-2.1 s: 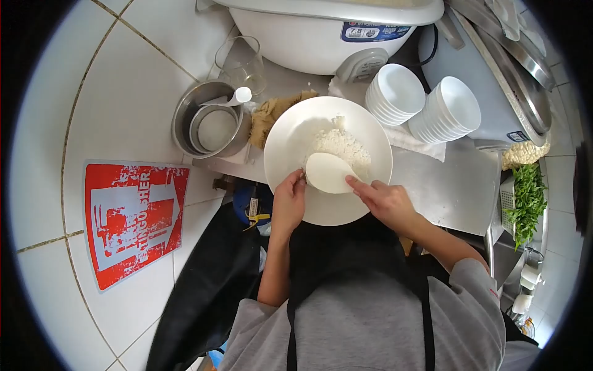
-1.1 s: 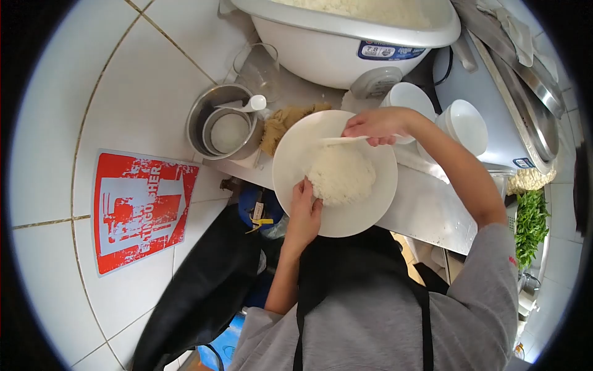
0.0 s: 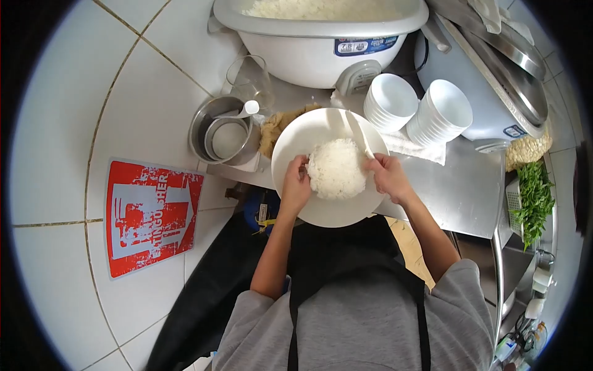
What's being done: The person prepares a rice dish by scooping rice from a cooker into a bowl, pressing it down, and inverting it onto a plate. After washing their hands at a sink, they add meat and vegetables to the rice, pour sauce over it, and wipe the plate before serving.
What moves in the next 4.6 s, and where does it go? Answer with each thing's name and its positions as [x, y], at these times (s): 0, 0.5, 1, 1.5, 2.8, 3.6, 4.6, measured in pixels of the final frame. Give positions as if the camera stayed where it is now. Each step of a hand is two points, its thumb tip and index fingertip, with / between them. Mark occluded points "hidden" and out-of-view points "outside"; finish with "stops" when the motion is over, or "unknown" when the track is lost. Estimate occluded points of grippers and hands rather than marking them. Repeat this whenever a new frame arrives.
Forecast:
white plastic rice paddle: [359, 135] [344, 129] [348, 155] [361, 156] [398, 165] [382, 140] [320, 125]
ring-shaped bowl holder: hidden hidden hidden hidden [338, 165] [350, 160] [335, 166]
small metal bowl: [336, 169] [325, 160] [317, 171] [297, 172] [338, 165] [350, 160] [334, 165]
left hand: [307, 170]/[309, 154] [288, 155]/[317, 142] [283, 164]/[312, 146] [264, 169]/[288, 151] [351, 177]/[352, 150] [355, 159]/[360, 153] [318, 139]/[311, 126]
right hand: [367, 160]/[364, 166] [370, 149]/[371, 149] [373, 174]/[372, 161] [380, 170]/[379, 158] [404, 182]/[402, 179] [399, 166]/[396, 149] [333, 140]/[341, 139]

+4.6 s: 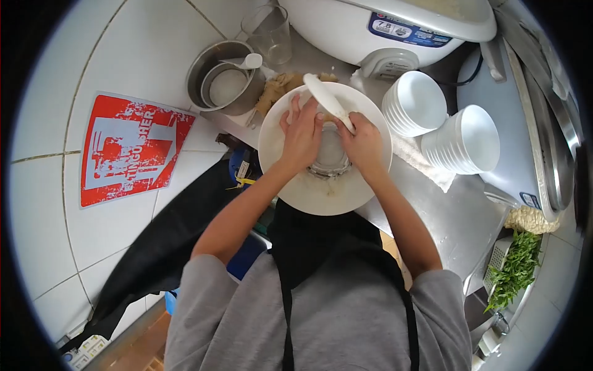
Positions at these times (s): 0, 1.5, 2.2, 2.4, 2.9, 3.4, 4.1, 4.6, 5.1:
white plastic rice paddle: [328, 100] [346, 195] [346, 188] [347, 187] [325, 188] [344, 180] [307, 180] [324, 191] [345, 184]
left hand: [320, 115]/[318, 98] [320, 175]/[350, 136] [320, 173]/[349, 132] [320, 172]/[349, 130] [321, 170]/[350, 128] [319, 169]/[347, 126] [335, 163]/[338, 113] [314, 169]/[348, 123] [318, 167]/[343, 116]
right hand: [337, 121]/[346, 123] [365, 203]/[365, 191] [363, 201]/[367, 191] [363, 194]/[368, 184] [337, 207]/[344, 196] [367, 186]/[365, 172] [321, 212]/[326, 184] [349, 209]/[347, 188] [372, 188]/[373, 181]

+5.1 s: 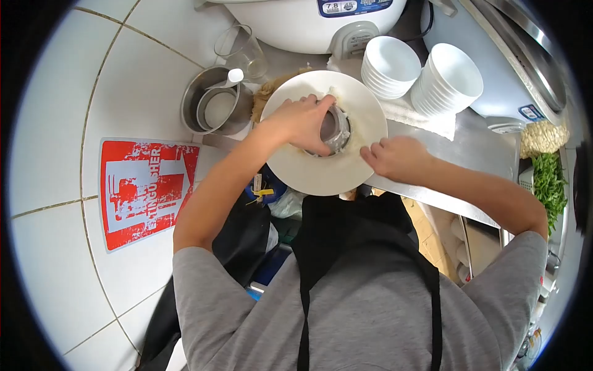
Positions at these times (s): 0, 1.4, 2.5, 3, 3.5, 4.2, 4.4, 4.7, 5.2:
white plastic rice paddle: [351, 158] [361, 154] [356, 122] [339, 113] [357, 155] [321, 113] [332, 105] [344, 110] [371, 121]
ring-shaped bowl holder: [329, 129] [324, 129] [316, 131] [315, 132] [316, 139] [307, 142] [306, 142] [306, 144] [330, 152]
small metal bowl: [327, 127] [320, 126] [313, 132] [311, 135] [311, 141] [304, 144] [303, 144] [302, 146] [326, 153]
large white plate: [324, 133] [324, 133] [324, 133] [324, 133] [324, 133] [324, 133] [324, 133] [324, 133] [328, 148]
left hand: [320, 149]/[328, 98] [319, 146]/[321, 94] [311, 150]/[318, 99] [306, 160]/[317, 110] [305, 164]/[321, 115] [299, 167]/[312, 117] [297, 169]/[311, 118] [296, 168]/[309, 117] [317, 177]/[339, 128]
right hand: [378, 153]/[376, 146] [360, 161]/[352, 161] [368, 136]/[366, 136] [356, 123]/[352, 125] [373, 165]/[368, 171] [353, 122]/[346, 112] [365, 125]/[358, 114] [358, 133]/[361, 124] [382, 144]/[387, 129]

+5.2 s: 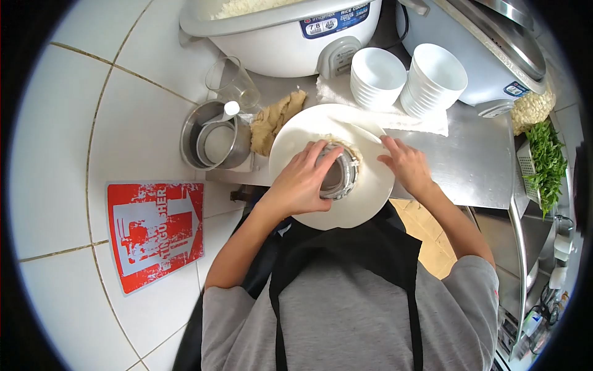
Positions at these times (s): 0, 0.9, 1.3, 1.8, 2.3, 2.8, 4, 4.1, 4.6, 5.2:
white plastic rice paddle: [368, 134] [377, 163] [323, 107] [310, 127] [278, 135] [299, 151] [297, 165] [288, 161] [305, 150] [291, 185]
small metal bowl: [331, 173] [337, 163] [323, 160] [327, 165] [329, 165] [332, 167] [332, 167] [331, 167] [333, 166] [336, 167]
left hand: [326, 197]/[340, 146] [327, 183]/[352, 136] [343, 187]/[347, 139] [345, 173]/[344, 140] [349, 165]/[346, 141] [351, 164]/[347, 142] [352, 164]/[346, 142] [351, 163]/[345, 142] [356, 165]/[350, 141] [357, 166]/[351, 143]
right hand: [382, 153]/[385, 138] [393, 182]/[395, 177] [349, 94]/[346, 93] [322, 108]/[321, 107] [287, 114]/[285, 121] [305, 118]/[300, 128] [294, 129]/[292, 143] [288, 129]/[286, 142] [312, 127]/[309, 129] [285, 156]/[286, 162]

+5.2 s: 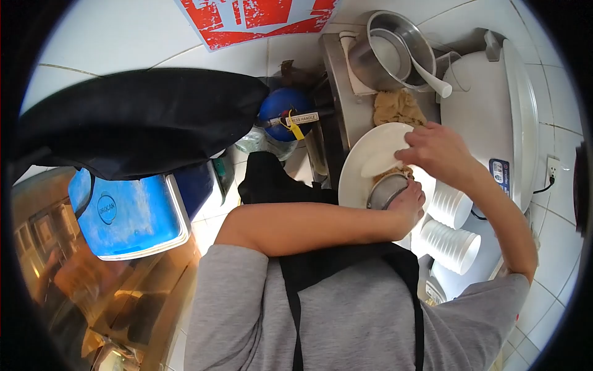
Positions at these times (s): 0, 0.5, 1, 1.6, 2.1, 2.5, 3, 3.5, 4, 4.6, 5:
white plastic rice paddle: [382, 164] [399, 170] [428, 172] [433, 216] [388, 229] [397, 227] [403, 228] [389, 214] [401, 230] [422, 218] [426, 208]
small metal bowl: [388, 193] [390, 192] [406, 208] [410, 202] [412, 196] [411, 195] [411, 192] [411, 191] [411, 191] [411, 195] [411, 200]
left hand: [400, 216]/[414, 203] [402, 213]/[414, 202] [387, 216]/[428, 210] [399, 210]/[434, 207] [401, 207]/[434, 199] [401, 206]/[432, 196] [403, 203]/[434, 191] [402, 203]/[432, 191] [403, 203]/[434, 188] [400, 206]/[435, 193] [398, 210]/[435, 198]
right hand: [416, 159]/[408, 158] [422, 166]/[422, 166] [443, 188]/[441, 188] [421, 238]/[424, 227] [394, 247]/[400, 242] [408, 244]/[412, 236] [417, 241]/[420, 235] [387, 237]/[391, 234] [412, 241]/[416, 234] [420, 238]/[417, 227] [426, 229]/[419, 221]

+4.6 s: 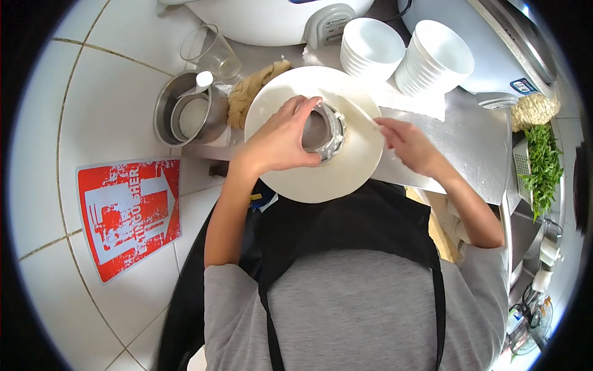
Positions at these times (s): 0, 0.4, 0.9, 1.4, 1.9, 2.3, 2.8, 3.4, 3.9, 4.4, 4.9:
white plastic rice paddle: [359, 112] [347, 105] [312, 93] [396, 61] [304, 166] [311, 165] [340, 161] [358, 151] [308, 136] [298, 154] [284, 32]
ring-shaped bowl holder: [321, 132] [321, 131] [321, 137] [304, 121] [304, 123] [308, 126] [311, 130] [308, 116] [241, 132] [229, 149] [246, 128]
small metal bowl: [316, 130] [320, 132] [325, 138] [311, 131] [311, 131] [311, 131] [311, 131] [311, 131] [315, 125] [310, 129] [313, 93]
left hand: [315, 155]/[320, 98] [318, 159]/[324, 101] [319, 167]/[331, 113] [305, 138]/[299, 81] [305, 139]/[302, 81] [309, 142]/[309, 89] [315, 150]/[309, 95] [310, 145]/[295, 75] [230, 144]/[223, 115] [200, 168]/[218, 138] [220, 149]/[233, 121]
right hand: [381, 127]/[373, 119] [370, 115]/[366, 113] [325, 82]/[331, 81] [448, 77]/[440, 53] [341, 188]/[327, 170] [356, 179]/[337, 161] [381, 151]/[360, 147] [403, 139]/[386, 134] [349, 142]/[342, 133] [345, 142]/[335, 136] [330, 76]/[324, 70]

